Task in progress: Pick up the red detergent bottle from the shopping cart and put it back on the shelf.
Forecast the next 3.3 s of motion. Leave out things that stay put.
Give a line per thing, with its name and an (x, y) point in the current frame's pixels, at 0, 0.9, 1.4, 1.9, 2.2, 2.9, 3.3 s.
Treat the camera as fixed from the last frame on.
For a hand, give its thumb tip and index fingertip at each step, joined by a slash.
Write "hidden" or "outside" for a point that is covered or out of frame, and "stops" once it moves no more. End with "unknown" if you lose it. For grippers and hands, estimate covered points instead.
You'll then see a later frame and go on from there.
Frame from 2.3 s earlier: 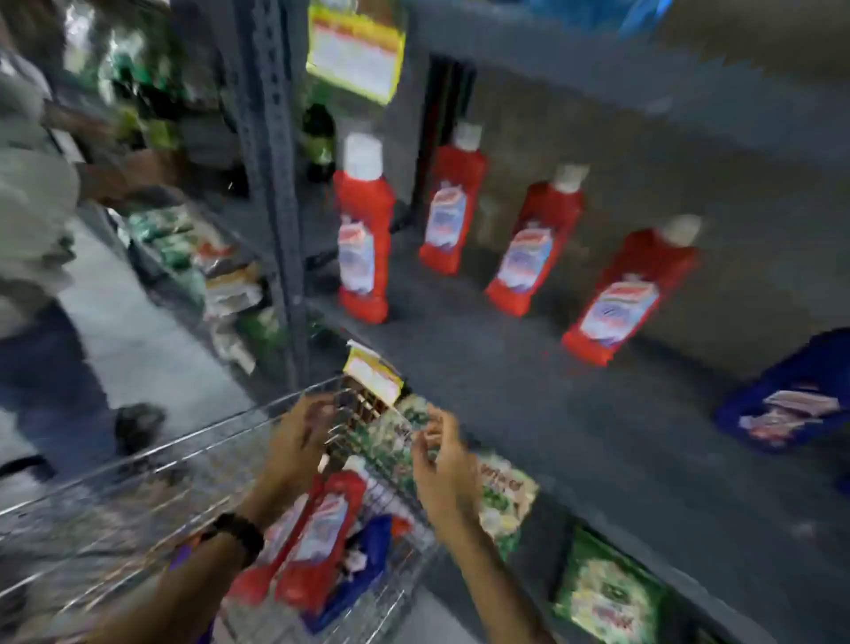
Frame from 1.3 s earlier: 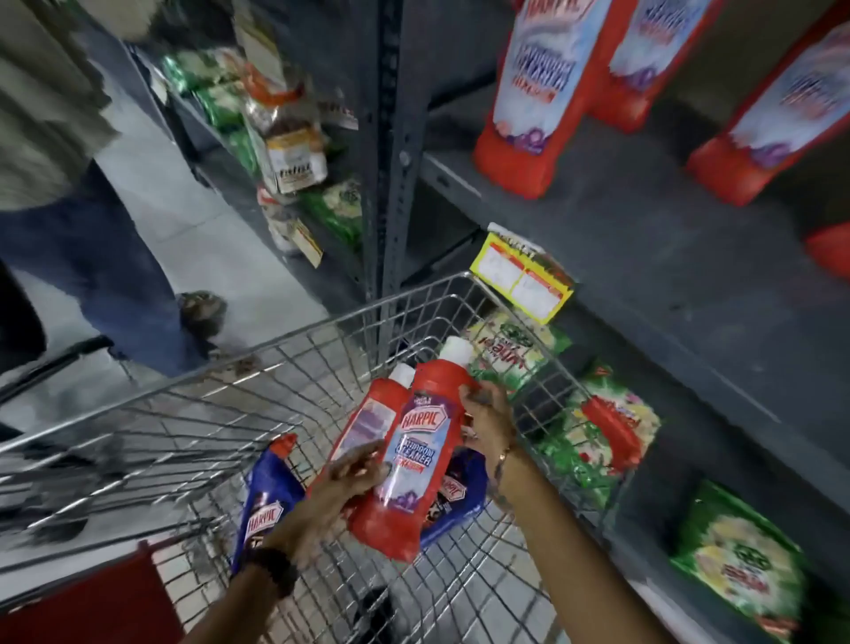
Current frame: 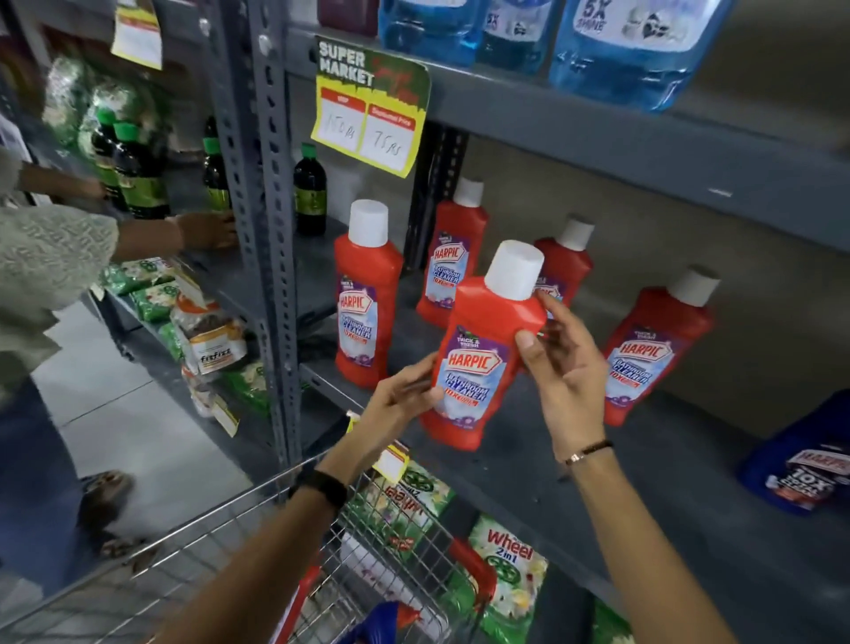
red Harpic bottle with white cap: (297, 600) (297, 600) (271, 627) (310, 600) (321, 618) (315, 607) (314, 620)
left hand: (444, 396)/(444, 360) (241, 592)/(242, 577) outside/(253, 624) outside/(307, 576) outside/(336, 640) (284, 625)/(315, 604) (247, 616)/(312, 599)
right hand: (520, 328)/(538, 288) (333, 545)/(342, 539) (299, 587)/(311, 580) (319, 542)/(335, 521) (341, 535)/(364, 504) (329, 531)/(369, 483) (325, 539)/(376, 482)

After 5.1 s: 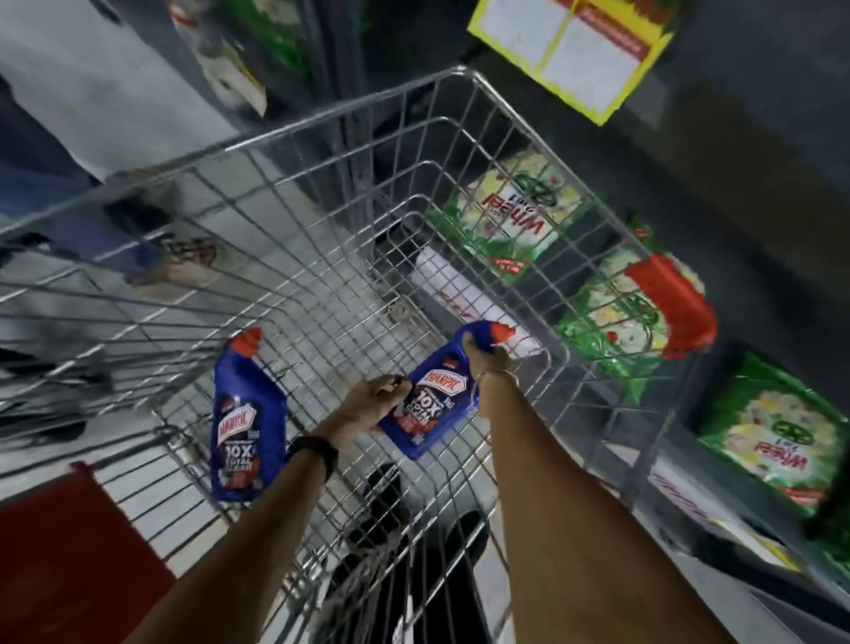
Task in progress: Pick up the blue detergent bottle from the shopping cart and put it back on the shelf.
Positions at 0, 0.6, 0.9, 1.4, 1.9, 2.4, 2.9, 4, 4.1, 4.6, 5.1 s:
blue Harpic bottle with orange cap: (436, 394) (430, 287) (446, 291) hidden hidden hidden hidden hidden hidden hidden hidden
blue Harpic bottle with orange cap: (247, 425) (247, 425) (247, 425) (247, 425) (243, 429) (239, 433) (235, 436) (399, 314) (412, 292) (499, 334) hidden
left hand: (416, 384)/(409, 385) (374, 333)/(384, 308) (386, 345)/(396, 314) unknown
right hand: (462, 332)/(466, 346) (429, 215)/(438, 196) (452, 194)/(461, 185) unknown

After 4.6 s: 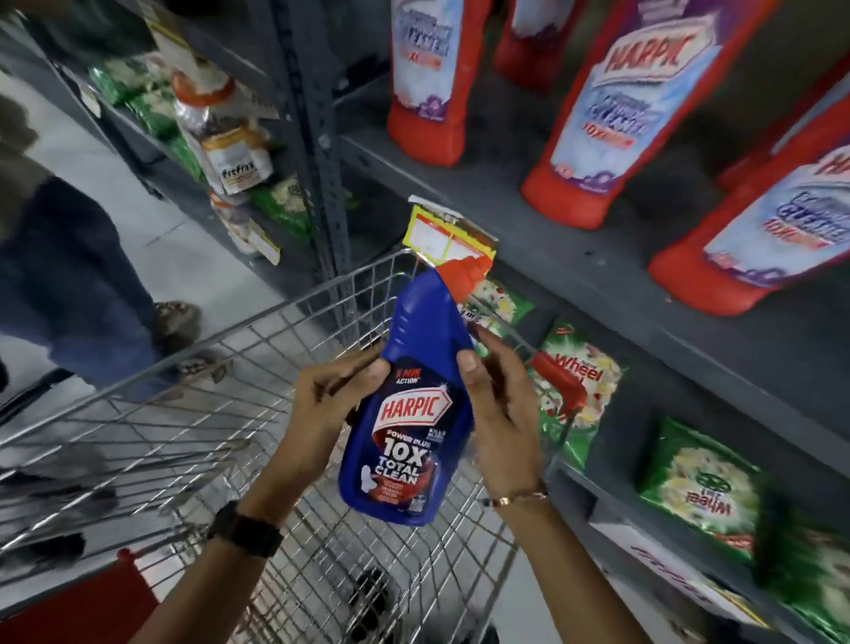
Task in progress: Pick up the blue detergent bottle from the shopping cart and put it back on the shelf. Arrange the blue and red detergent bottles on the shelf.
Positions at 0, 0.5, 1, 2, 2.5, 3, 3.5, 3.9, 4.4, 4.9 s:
red Harpic bottle with white cap: (777, 219) (777, 219) (777, 219) (777, 219) (777, 219) (777, 219) (777, 219) (777, 219) (777, 219) (798, 181)
blue Harpic bottle with orange cap: (412, 401) outside outside outside outside outside outside outside outside outside
left hand: (390, 367)/(404, 367) outside outside outside outside outside outside outside outside (752, 221)/(695, 199)
right hand: (460, 356)/(456, 328) outside outside outside outside outside outside outside outside (773, 276)/(759, 267)

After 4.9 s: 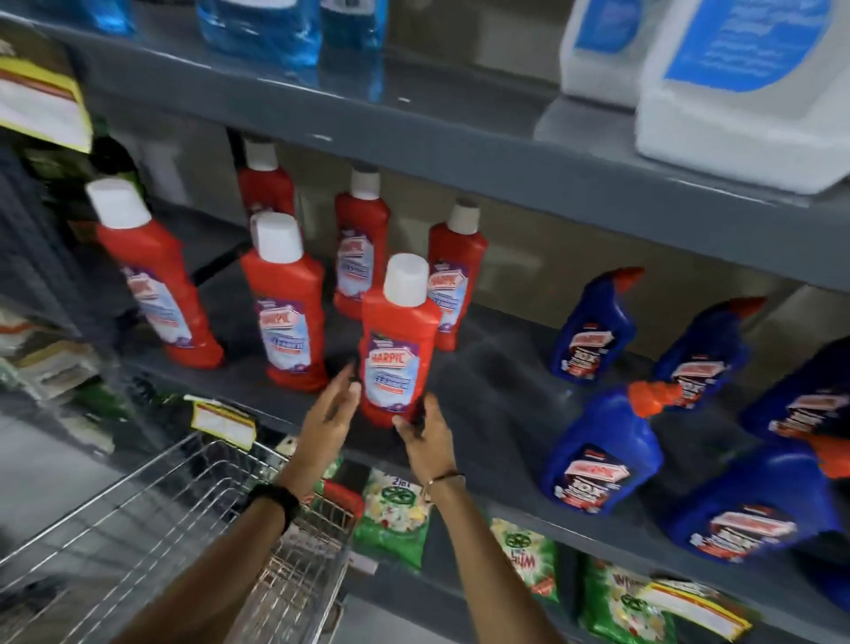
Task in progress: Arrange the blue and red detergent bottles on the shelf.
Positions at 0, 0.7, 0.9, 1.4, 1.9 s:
red Harpic bottle with white cap: (396, 352) (412, 361) stops
left hand: (364, 384)/(357, 367) (366, 397)/(366, 378) (265, 380)/(252, 361) (256, 347)/(274, 349) (252, 353)/(275, 352)
right hand: (384, 412)/(411, 395) (409, 436)/(435, 417) (334, 459)/(335, 437) (314, 389)/(325, 372) (309, 395)/(321, 377)

